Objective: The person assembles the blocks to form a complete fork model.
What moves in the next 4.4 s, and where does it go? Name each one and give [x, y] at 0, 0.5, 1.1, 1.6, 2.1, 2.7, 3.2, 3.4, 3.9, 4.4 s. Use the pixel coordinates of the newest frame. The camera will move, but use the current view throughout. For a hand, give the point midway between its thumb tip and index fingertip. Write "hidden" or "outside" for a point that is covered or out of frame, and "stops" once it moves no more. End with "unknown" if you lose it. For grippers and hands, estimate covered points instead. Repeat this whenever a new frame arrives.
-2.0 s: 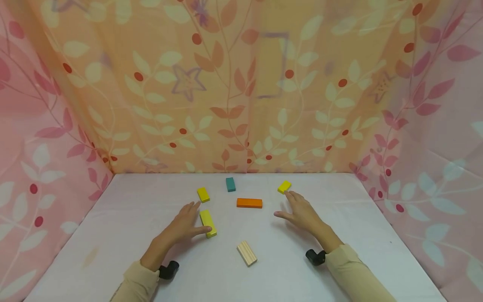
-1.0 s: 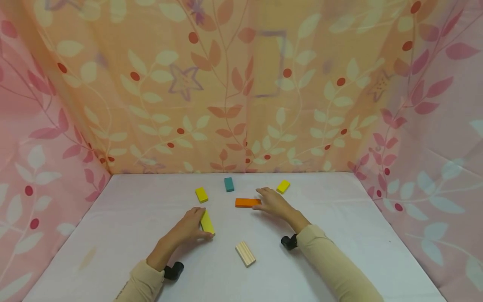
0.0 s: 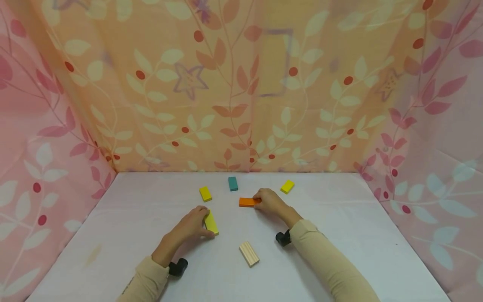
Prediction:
long yellow block: [211, 222] [211, 223] [211, 222] [212, 217] [225, 213] [238, 213] [248, 221] [251, 224] stops
left hand: [210, 226] [210, 226] [210, 225] [212, 220] [226, 215] [239, 217] [250, 224] [253, 226] [255, 230] [254, 231]

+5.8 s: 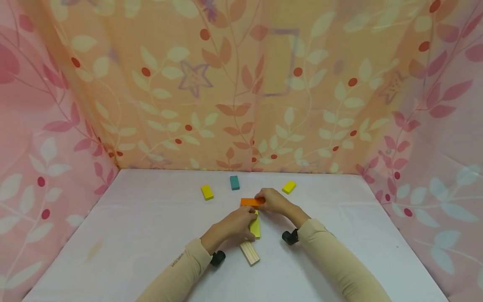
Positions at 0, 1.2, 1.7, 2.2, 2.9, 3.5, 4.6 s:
left hand: [256, 232] [256, 232] [256, 231] [255, 226] stops
right hand: [254, 205] [255, 209] [255, 209] [255, 209] [254, 209] [257, 208] [256, 232]

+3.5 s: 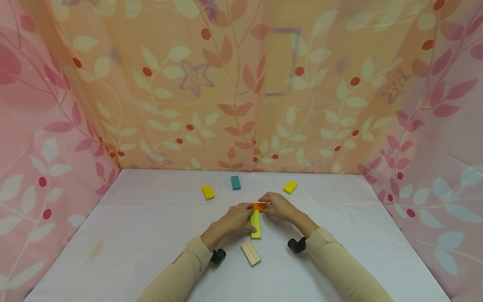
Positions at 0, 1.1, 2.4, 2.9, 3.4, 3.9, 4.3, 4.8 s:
right hand: [259, 208] [257, 233] [248, 258] [248, 260] [249, 261] [251, 259] [253, 256] [256, 254]

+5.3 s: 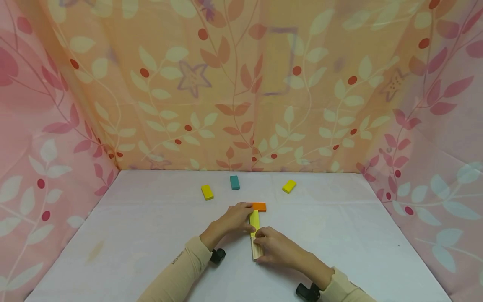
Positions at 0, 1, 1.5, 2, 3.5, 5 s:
right hand: [254, 255] [254, 254] [254, 254] [254, 254] [274, 201] [285, 186]

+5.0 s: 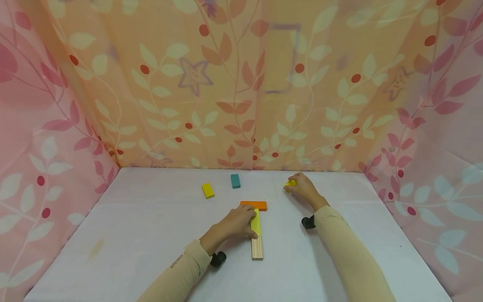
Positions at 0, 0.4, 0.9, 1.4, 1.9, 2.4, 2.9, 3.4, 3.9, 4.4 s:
short yellow block: [291, 185] [291, 185] [289, 185] [289, 185] [285, 182] [280, 179] [277, 178] [272, 177] [269, 178] [266, 182]
right hand: [286, 185] [287, 186] [287, 187] [287, 186] [282, 183] [277, 181] [274, 180] [270, 179] [265, 180] [263, 185]

